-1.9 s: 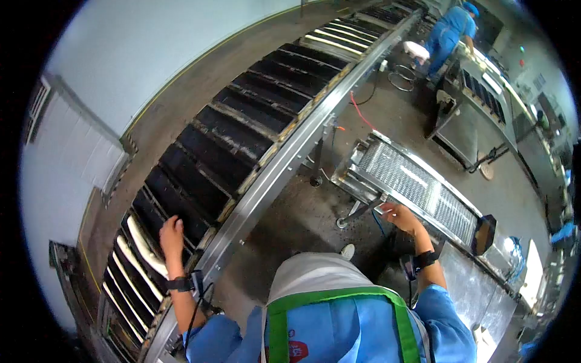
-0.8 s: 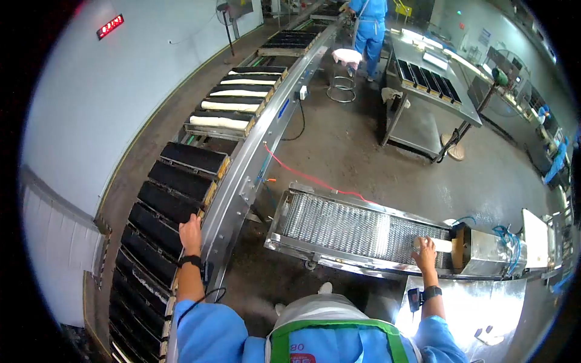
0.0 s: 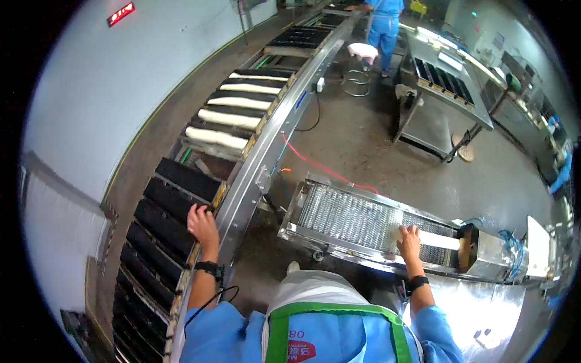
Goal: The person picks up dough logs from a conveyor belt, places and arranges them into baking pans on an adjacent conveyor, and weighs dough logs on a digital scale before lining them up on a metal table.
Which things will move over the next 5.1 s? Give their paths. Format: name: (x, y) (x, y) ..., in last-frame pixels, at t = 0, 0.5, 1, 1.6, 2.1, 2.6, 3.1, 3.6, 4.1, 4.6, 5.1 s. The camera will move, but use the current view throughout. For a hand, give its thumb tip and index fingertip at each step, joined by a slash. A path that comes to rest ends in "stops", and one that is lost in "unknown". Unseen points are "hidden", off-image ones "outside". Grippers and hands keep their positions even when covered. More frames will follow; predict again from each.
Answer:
long white dough log: (429, 240) (413, 226) (395, 223) (369, 221) (344, 213) (350, 159) (287, 53) (212, 149) stops
long white dough log: hidden hidden (446, 237) (446, 237) (446, 237) (446, 237) (446, 237) (387, 216) (380, 183) (248, 117) (232, 133)
black five-slot baking pan: hidden (295, 31) (295, 31) (295, 31) (295, 31) (295, 31) (295, 31) (295, 31) (295, 31) (237, 116) (248, 110)
left hand: (207, 213)/(203, 208) (239, 162)/(235, 161) (227, 194)/(224, 192) (213, 232)/(209, 233) (222, 210)/(216, 203) (244, 214)/(237, 203) (244, 237)/(236, 228) (277, 211)/(273, 199) (294, 198)/(291, 185) (267, 176)/(260, 166) (255, 175)/(251, 170)
right hand: (400, 244)/(402, 229) (372, 238)/(374, 220) (355, 219)/(351, 210) (374, 227)/(373, 214) (366, 224)/(367, 215) (366, 158)/(354, 155) (290, 59)/(295, 54) (372, 219)/(367, 200) (378, 183)/(381, 169) (273, 109)/(275, 103) (408, 239)/(412, 222)

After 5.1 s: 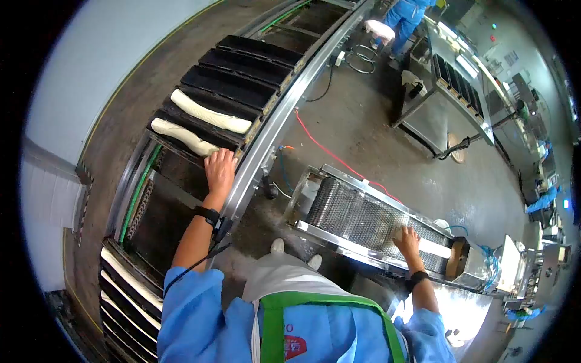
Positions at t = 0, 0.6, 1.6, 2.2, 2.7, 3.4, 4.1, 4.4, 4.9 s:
long white dough log: (425, 245) (426, 199) (230, 77) stops
long white dough log: hidden hidden (446, 229) (449, 225) (315, 22) (294, 52) stops
long white dough log: hidden hidden hidden hidden hidden (456, 239) (468, 241) (509, 181) (283, 59)
black five-slot baking pan: (229, 94) (217, 105) (266, 71) (235, 80) (220, 84) (241, 71) (230, 92) (225, 114) (220, 132)
left hand: (235, 160)/(231, 154) (240, 167)/(235, 162) (248, 134)/(240, 127) (235, 127)/(228, 135) (227, 142)/(222, 151) (236, 122)/(228, 132) (228, 158)/(220, 168) (226, 190)/(219, 199) (221, 227)/(217, 237)
right hand: (393, 241)/(400, 224) (463, 169)/(465, 163) (414, 222)/(421, 207) (444, 203)/(447, 197) (378, 29)/(373, 24) (418, 220)/(424, 210) (463, 229)/(467, 222) (534, 170)/(532, 158) (391, 99)/(374, 90)

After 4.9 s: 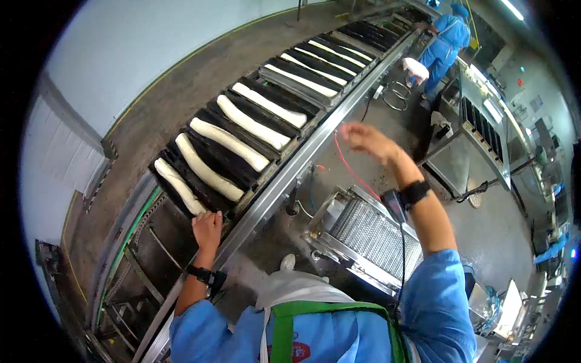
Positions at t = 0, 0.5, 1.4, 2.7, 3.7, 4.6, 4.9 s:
long white dough log: hidden hidden (392, 261) (392, 261) (343, 231) (197, 158) (197, 158)
black five-slot baking pan: (232, 147) (207, 162) (207, 162) (207, 162) (207, 162) (207, 162) hidden
black five-slot baking pan: hidden (247, 119) (247, 119) (247, 119) (247, 119) (247, 119) (237, 132)
left hand: (219, 213)/(215, 220) (295, 159)/(294, 146) (259, 148)/(255, 138) (201, 177)/(193, 169) (177, 247)/(171, 237) (193, 219)/(186, 210) (230, 178)/(228, 171)
right hand: (347, 137)/(341, 128) (408, 267)/(407, 265) (383, 309)/(383, 310) (376, 279)/(378, 281) (374, 246)/(379, 238) (249, 113)/(261, 104) (339, 197)/(341, 185)

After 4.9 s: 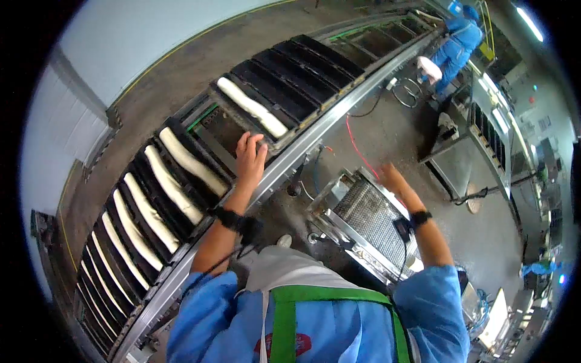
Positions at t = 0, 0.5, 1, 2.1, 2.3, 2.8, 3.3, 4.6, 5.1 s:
long white dough log: hidden (425, 264) (439, 179) (261, 96) stops
long white dough log: hidden hidden hidden (427, 275) (429, 273) (399, 114) (259, 97) stops
long white dough log: hidden hidden hidden hidden hidden hidden hidden (438, 275) (389, 99)
black five-slot baking pan: (289, 86) (280, 85) (273, 87) (276, 81) (279, 81) (279, 83) (282, 80) (265, 99) (254, 106)
left hand: (262, 145)/(258, 136) (269, 137)/(261, 137) (278, 150)/(275, 146) (271, 137)/(266, 133) (274, 136)/(269, 132) (279, 141)/(274, 138) (275, 135)/(270, 129) (273, 141)/(271, 124) (276, 151)/(273, 132)
right hand: (375, 183)/(377, 170) (395, 259)/(400, 248) (482, 175)/(487, 166) (406, 278)/(416, 265) (414, 262)/(422, 249) (459, 123)/(458, 115) (392, 177)/(392, 172) (440, 260)/(445, 254) (464, 107)/(459, 98)

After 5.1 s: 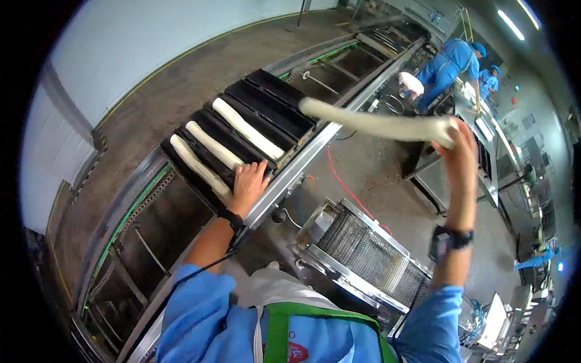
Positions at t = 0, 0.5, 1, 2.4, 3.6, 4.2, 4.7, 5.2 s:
long white dough log: (379, 124) (279, 107) stops
long white dough log: hidden hidden (439, 266) (281, 102) (241, 120) hidden hidden (365, 107)
black five-slot baking pan: (245, 133) (278, 117) (288, 98) (252, 130) stops
left hand: (267, 178)/(264, 159) (268, 165)/(266, 149) (262, 125)/(260, 112) (244, 189)/(239, 171) (245, 144)/(252, 136) (317, 134)/(311, 136) (377, 190)/(374, 189) (364, 185)/(363, 184)
right hand: (453, 128)/(447, 119) (381, 193)/(381, 189) (417, 271)/(427, 263) (336, 144)/(335, 137) (402, 255)/(398, 255) (414, 295)/(422, 287) (413, 316)/(427, 315) (394, 338)/(409, 337)

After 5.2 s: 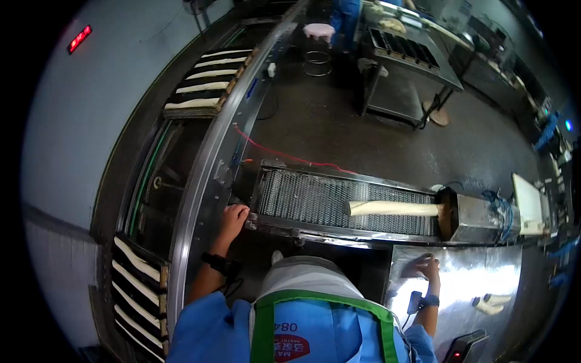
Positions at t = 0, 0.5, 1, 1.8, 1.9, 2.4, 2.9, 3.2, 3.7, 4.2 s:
long white dough log: (395, 209) (395, 218) (363, 162) (453, 240) (456, 238) (454, 240) (454, 240) (456, 237) (443, 242) (443, 250)
long white dough log: hidden (415, 170) (415, 170) (415, 170) (415, 170) (403, 171) (390, 175) (381, 184) (349, 215) (306, 293)
left hand: (247, 210)/(247, 209) (246, 205)/(248, 203) (230, 237)/(232, 236) (349, 197)/(351, 192) (353, 194)/(355, 184) (364, 181)/(370, 163) (348, 183)/(351, 165) (332, 193)/(334, 175) (303, 226)/(301, 218) (303, 277)/(291, 255)
right hand: (415, 268)/(429, 254) (362, 224)/(359, 205) (387, 174)/(393, 154) (451, 280)/(457, 278) (450, 279)/(458, 277) (424, 287)/(437, 285) (431, 286)/(439, 282) (449, 280)/(453, 275) (444, 263)/(451, 255) (437, 280)/(443, 271)

